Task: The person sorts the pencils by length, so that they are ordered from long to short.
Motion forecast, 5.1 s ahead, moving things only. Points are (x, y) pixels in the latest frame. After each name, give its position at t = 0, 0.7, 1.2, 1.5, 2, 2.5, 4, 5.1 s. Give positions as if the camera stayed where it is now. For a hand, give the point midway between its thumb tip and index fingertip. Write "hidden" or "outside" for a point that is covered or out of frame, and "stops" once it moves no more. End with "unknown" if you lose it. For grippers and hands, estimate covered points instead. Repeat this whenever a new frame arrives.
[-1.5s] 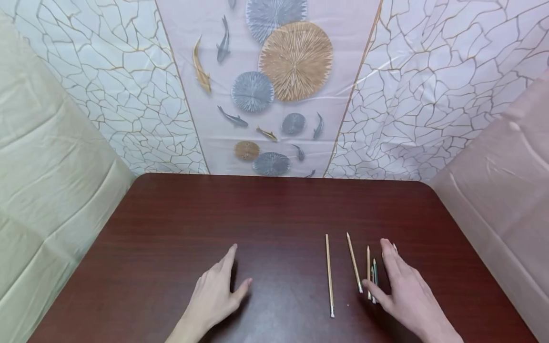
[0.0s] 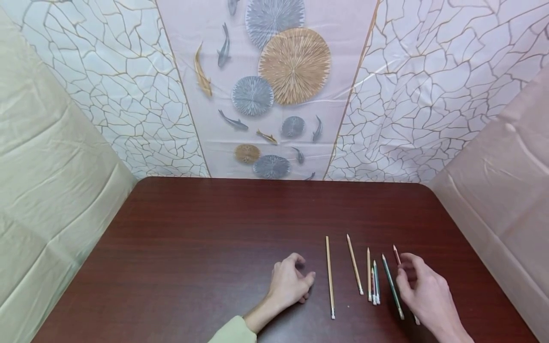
long unsharpened wooden pencil: (329, 277) (329, 277) (329, 277) (329, 277) (329, 277) (329, 277) (322, 274) (311, 273)
left hand: (315, 266) (329, 267) (332, 267) (334, 268) (336, 269) (335, 269) (326, 265) (316, 264)
right hand: (404, 262) (410, 263) (413, 264) (414, 264) (416, 268) (415, 270) (408, 274) (412, 275)

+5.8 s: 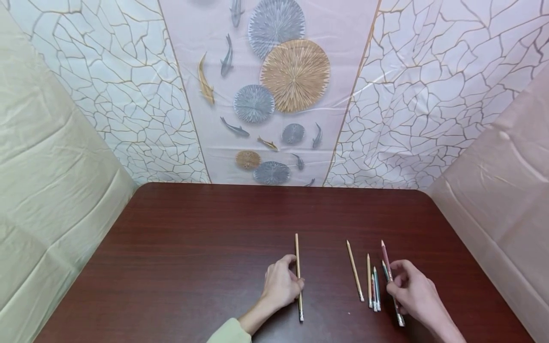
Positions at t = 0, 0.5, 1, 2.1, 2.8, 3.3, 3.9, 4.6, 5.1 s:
long unsharpened wooden pencil: (298, 277) (285, 275) (269, 275) (245, 274) (239, 274) stops
dark red pencil: (392, 283) (372, 278) (348, 273) (307, 273) (280, 276) (263, 276) (254, 275) (250, 275) (249, 276)
left hand: (305, 268) (292, 264) (275, 264) (251, 265) (246, 265) stops
right hand: (395, 276) (375, 272) (351, 267) (311, 267) (286, 270) (269, 270) (261, 269) stops

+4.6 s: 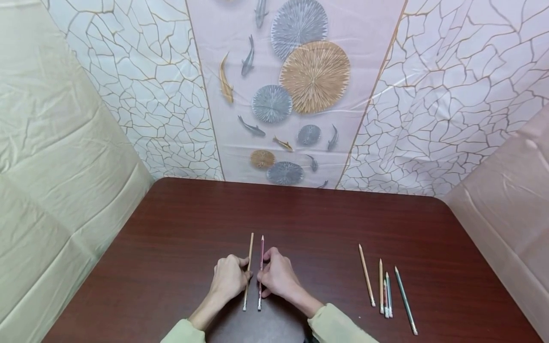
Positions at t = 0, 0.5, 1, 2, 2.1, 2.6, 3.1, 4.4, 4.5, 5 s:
left hand: (257, 264) (257, 264) (257, 264) (256, 264) (255, 264) (256, 263) (254, 261) (278, 261) (280, 261) (289, 263)
right hand: (268, 267) (268, 268) (267, 268) (264, 266) (264, 266) (264, 267) (264, 267) (283, 265) (284, 265) (296, 265)

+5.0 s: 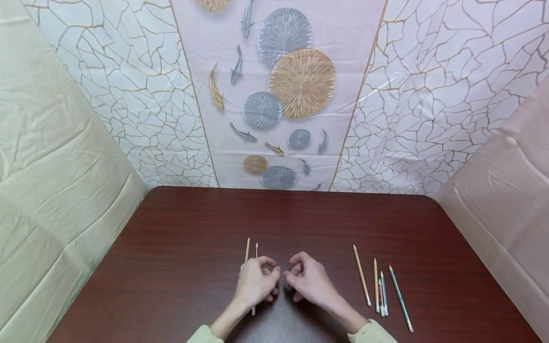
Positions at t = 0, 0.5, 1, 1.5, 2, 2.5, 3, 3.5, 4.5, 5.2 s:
left hand: (284, 266) (292, 270) (297, 270) (307, 269) (320, 271) (330, 272) (340, 273) (347, 274) (363, 270) (366, 269)
right hand: (291, 267) (306, 270) (322, 268) (341, 267) (359, 268) (371, 269) (382, 273) (392, 277) (403, 281) (409, 284)

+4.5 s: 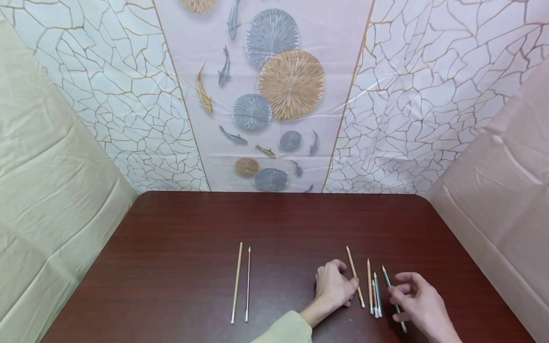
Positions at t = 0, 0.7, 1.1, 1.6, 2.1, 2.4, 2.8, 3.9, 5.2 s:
left hand: (356, 272) (359, 271) (362, 272) (363, 272) (359, 276) (359, 277) (359, 278) (355, 277) (344, 270)
right hand: (396, 281) (401, 284) (403, 285) (403, 286) (405, 289) (405, 289) (402, 288) (395, 287) (396, 283)

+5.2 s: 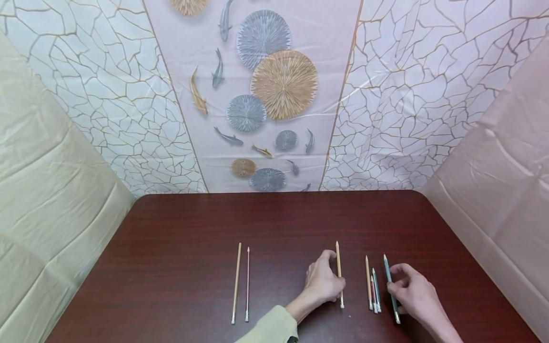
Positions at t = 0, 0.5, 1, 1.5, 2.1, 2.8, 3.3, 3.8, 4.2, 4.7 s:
sharpened wooden pencil: (340, 274) (329, 273) (318, 274) (307, 275) (297, 278) (287, 281) (281, 281) (275, 281) (271, 281) (266, 281)
long teal pencil: (391, 289) (383, 287) (375, 287) (369, 285) (358, 286) (351, 285) (345, 284) (343, 284) (339, 284) (335, 286)
left hand: (343, 267) (333, 265) (322, 267) (312, 268) (301, 271) (291, 272) (285, 273) (279, 273) (274, 273) (270, 274)
right hand: (394, 278) (387, 277) (378, 277) (373, 276) (363, 276) (356, 277) (349, 276) (347, 275) (344, 275) (339, 276)

